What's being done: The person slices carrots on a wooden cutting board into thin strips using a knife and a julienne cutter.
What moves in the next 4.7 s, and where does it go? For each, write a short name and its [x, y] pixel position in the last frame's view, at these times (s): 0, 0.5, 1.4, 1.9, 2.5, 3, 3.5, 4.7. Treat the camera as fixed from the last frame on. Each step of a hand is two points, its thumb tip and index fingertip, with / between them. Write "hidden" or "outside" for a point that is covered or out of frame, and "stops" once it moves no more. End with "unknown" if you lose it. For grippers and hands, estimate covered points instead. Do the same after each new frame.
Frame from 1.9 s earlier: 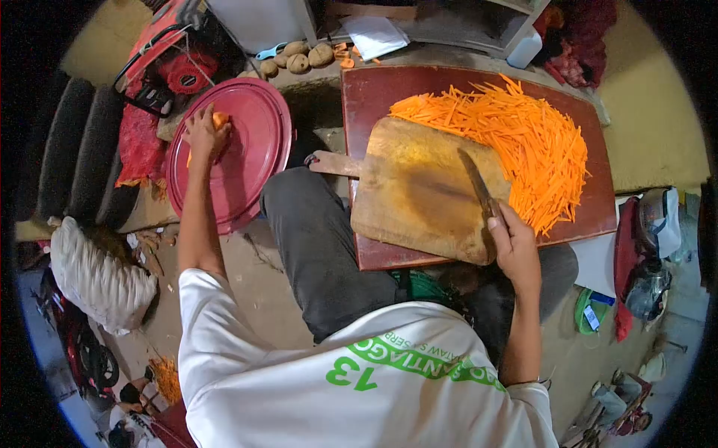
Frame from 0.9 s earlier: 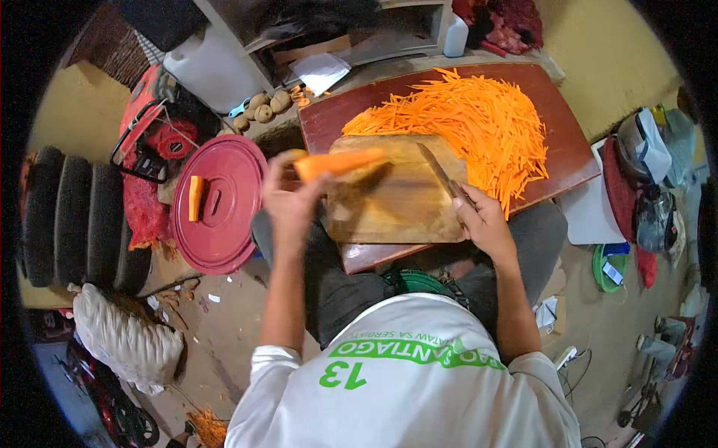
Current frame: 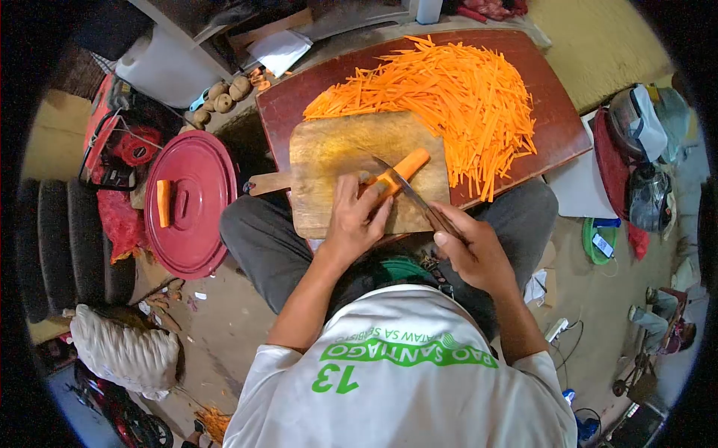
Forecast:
kitchen knife with wooden handle: [422, 205] [415, 210] [389, 152] [430, 193] [458, 194] [463, 198] [429, 215] [432, 204]
tapered peeled carrot: [399, 174] [400, 174] [411, 166] [411, 166] [411, 166] [393, 176] [381, 177] [372, 175]
thick carrot chunk: hidden hidden [348, 176] [281, 109] stops
left hand: [387, 202]/[384, 187] [386, 206]/[386, 187] [356, 187]/[343, 160] [288, 116]/[279, 99] [295, 120]/[283, 107] [383, 193]/[396, 166] [376, 199]/[389, 172] [371, 184]/[366, 168]
right hand: [435, 237]/[432, 212] [428, 244]/[425, 210] [404, 184]/[401, 159] [444, 230]/[441, 205] [464, 226]/[463, 206] [472, 233]/[469, 209] [436, 251]/[439, 217] [444, 240]/[441, 212]

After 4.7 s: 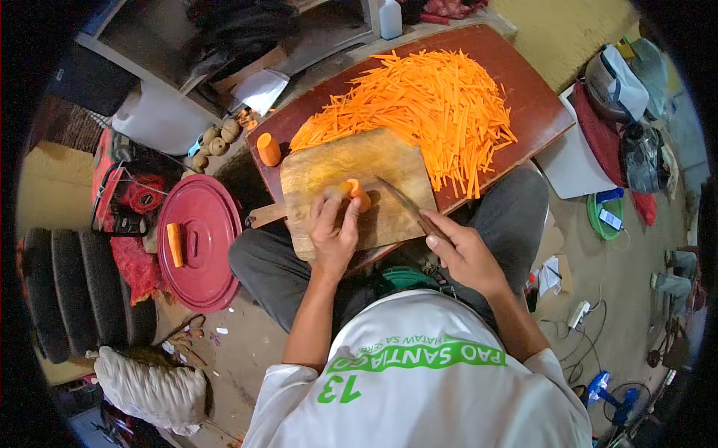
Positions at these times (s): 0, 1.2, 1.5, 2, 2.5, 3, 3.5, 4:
kitchen knife with wooden handle: [413, 209] [384, 195] [375, 197] [375, 181] [371, 183] [370, 196] [372, 176] [357, 184]
left hand: [354, 202]/[347, 187] [349, 215]/[354, 185] stops
right hand: [429, 241]/[424, 216] [410, 228]/[404, 197] [395, 221]/[391, 197] [394, 209]/[387, 185] [397, 214]/[391, 186] [386, 220]/[381, 202] [395, 206]/[387, 188] [385, 213]/[376, 192]

